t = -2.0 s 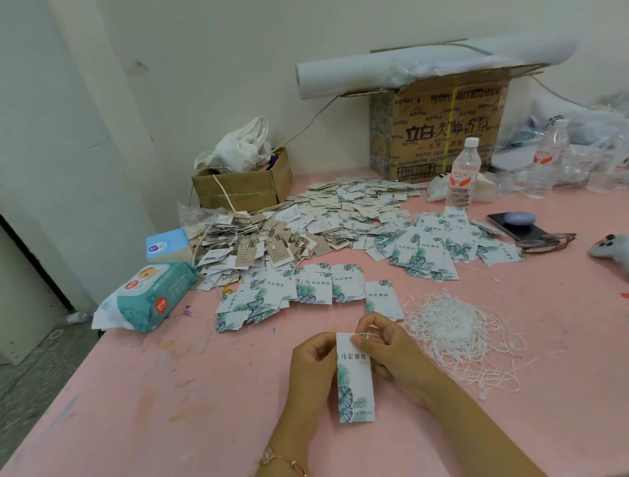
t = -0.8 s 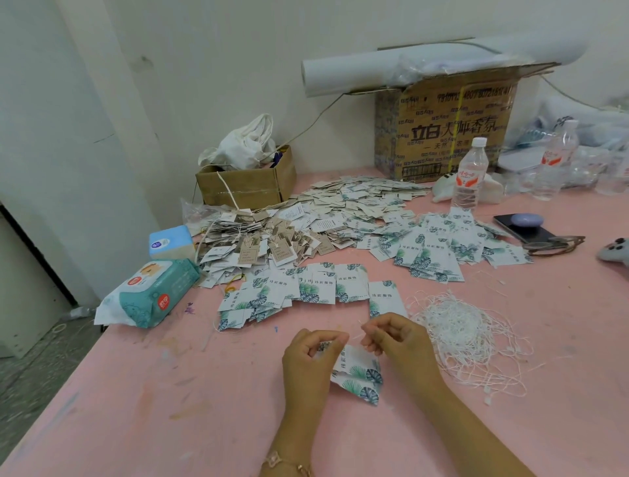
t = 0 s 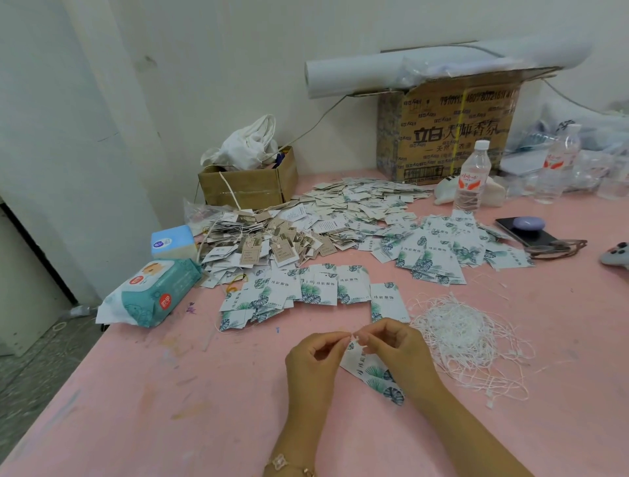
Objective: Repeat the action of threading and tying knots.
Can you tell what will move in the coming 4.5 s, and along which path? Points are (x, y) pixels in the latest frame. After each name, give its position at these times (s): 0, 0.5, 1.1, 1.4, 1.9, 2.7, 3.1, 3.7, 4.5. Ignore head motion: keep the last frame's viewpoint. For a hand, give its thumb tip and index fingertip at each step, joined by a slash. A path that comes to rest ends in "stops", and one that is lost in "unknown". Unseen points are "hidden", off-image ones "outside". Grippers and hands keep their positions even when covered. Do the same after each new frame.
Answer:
pair of leaf-print paper tags: (371, 372) (372, 373) (372, 373) (371, 375) (371, 377) (370, 385) stops
white tag string: (354, 339) (354, 344) (353, 345) (356, 346) (355, 346) (356, 355) (356, 357) (353, 348) (355, 346)
left hand: (347, 342)/(351, 333) (352, 345)/(359, 341) (353, 345)/(360, 344) (356, 346)/(362, 344) (357, 347)/(360, 343) (364, 355)/(358, 357) (365, 358)/(355, 360) (363, 347)/(363, 343) (352, 342)/(355, 339)
right hand: (356, 336)/(359, 337) (356, 339)/(359, 341) (354, 341)/(357, 345) (355, 343)/(358, 346) (353, 344)/(358, 345) (351, 346)/(356, 349) (354, 348)/(357, 350) (356, 338)/(359, 343) (358, 337)/(362, 337)

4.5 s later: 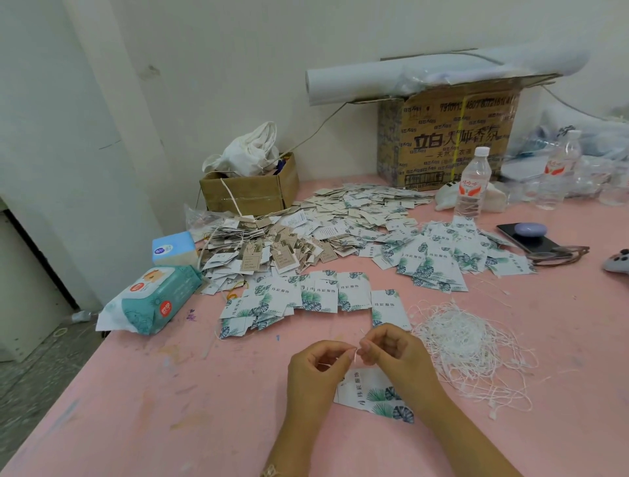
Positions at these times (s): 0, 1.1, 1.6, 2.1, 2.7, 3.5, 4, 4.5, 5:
pair of leaf-print paper tags: (372, 395) (371, 395) (371, 397) (367, 395) (363, 391) (329, 358) (388, 294) (416, 272) hidden
white tag string: (356, 355) (360, 359) (357, 359) (357, 360) (334, 362) (283, 340) hidden hidden hidden
left hand: (353, 351)/(356, 348) (354, 355)/(357, 353) (354, 355)/(354, 351) (358, 357)/(352, 355) (332, 341)/(335, 342) (272, 330)/(278, 330) (300, 339)/(307, 331) (315, 344)/(329, 341) (316, 346)/(332, 344)
right hand: (358, 346)/(362, 346) (355, 349)/(359, 352) (358, 350)/(359, 353) (355, 352)/(359, 357) (349, 358)/(346, 340) (347, 369)/(345, 367) (401, 308)/(400, 304) (401, 287)/(412, 257) (396, 320)/(383, 314)

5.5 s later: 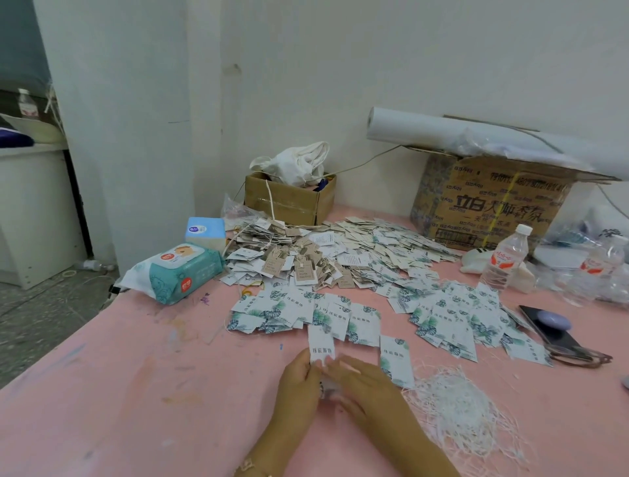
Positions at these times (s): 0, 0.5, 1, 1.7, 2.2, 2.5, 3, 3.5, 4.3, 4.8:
pair of leaf-print paper tags: (322, 354) (314, 361) (316, 359) (322, 371) (325, 374) (324, 372) (331, 379) (325, 373) (330, 379) (337, 385)
white tag string: hidden hidden hidden hidden (465, 361) (389, 348) (354, 388) (351, 386) (361, 384) (361, 392)
left hand: (318, 361)/(333, 358) (305, 366)/(299, 321) (322, 356)/(329, 358) (322, 367)/(324, 341) (319, 374)/(331, 333) (339, 379)/(346, 362) (354, 391)/(357, 395) (347, 383)/(349, 388) (354, 387)/(353, 395) (366, 393)/(359, 401)
right hand: (330, 413)/(323, 373) (323, 329)/(332, 323) (324, 392)/(320, 370) (439, 411)/(432, 419) (477, 348)/(461, 342) (395, 336)/(382, 332) (351, 386)/(341, 383) (349, 390)/(353, 371) (367, 381)/(368, 388) (363, 389)/(360, 384)

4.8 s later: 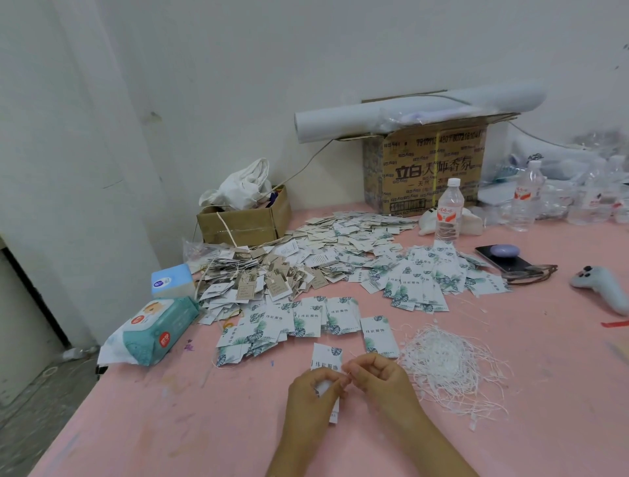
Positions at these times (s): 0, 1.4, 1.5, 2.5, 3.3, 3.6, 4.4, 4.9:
pair of leaf-print paper tags: (326, 378) (324, 377) (324, 378) (327, 378) (333, 378) (335, 377) (335, 385) (341, 390)
white tag string: (348, 376) (349, 372) (351, 374) (352, 376) (350, 369) (353, 364) (347, 365) (355, 363)
left hand: (353, 375)/(350, 385) (336, 373)/(348, 378) (337, 373)/(349, 378) (337, 374)/(350, 375) (336, 382)/(314, 331) (338, 379)/(334, 338) (340, 381)/(340, 350) (350, 383)/(353, 342)

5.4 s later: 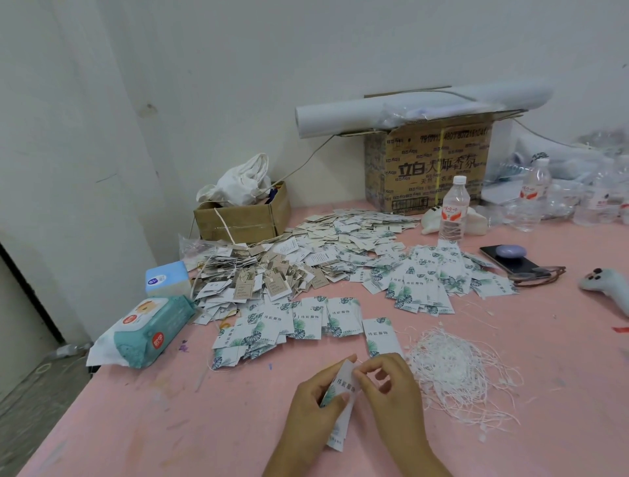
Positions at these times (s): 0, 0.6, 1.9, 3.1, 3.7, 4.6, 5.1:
pair of leaf-print paper tags: (340, 400) (343, 404) (344, 420) (345, 414) (341, 416) (347, 427) (343, 423)
white tag string: (355, 371) (361, 370) (346, 374) (348, 375) (344, 372) (339, 376) (328, 372)
left hand: (347, 395)/(357, 359) (356, 385)/(359, 373) (348, 393)/(356, 385) (343, 385)/(350, 380) (320, 372)/(332, 371) (333, 377)/(343, 379) (323, 375)/(333, 378)
right hand: (354, 377)/(357, 379) (358, 374)/(359, 381) (344, 378)/(348, 373) (346, 376)/(349, 378) (355, 374)/(350, 378) (354, 380)/(346, 385) (353, 378)/(346, 383)

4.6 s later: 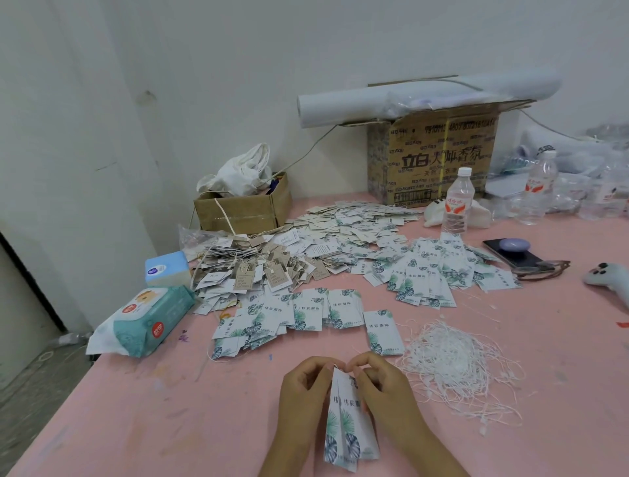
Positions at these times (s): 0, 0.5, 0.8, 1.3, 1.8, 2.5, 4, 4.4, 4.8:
pair of leaf-print paper tags: (347, 418) (343, 414) (344, 415) (347, 421) (347, 429) (337, 422) (349, 442) stops
white tag string: (339, 368) (328, 363) (328, 364) (335, 369) (342, 373) (345, 373) (357, 379) (360, 379) (359, 385)
left hand: (334, 368)/(344, 370) (323, 366)/(333, 370) (322, 364)/(334, 366) (326, 366)/(338, 370) (331, 368)/(345, 373) (318, 359)/(331, 359) (352, 373)/(358, 374) stops
right hand: (355, 372)/(347, 377) (354, 369)/(346, 374) (355, 370)/(346, 375) (354, 371)/(345, 376) (355, 371)/(346, 377) (365, 361)/(360, 356) (362, 363)/(358, 357) (365, 359)/(360, 355) (365, 362)/(357, 361)

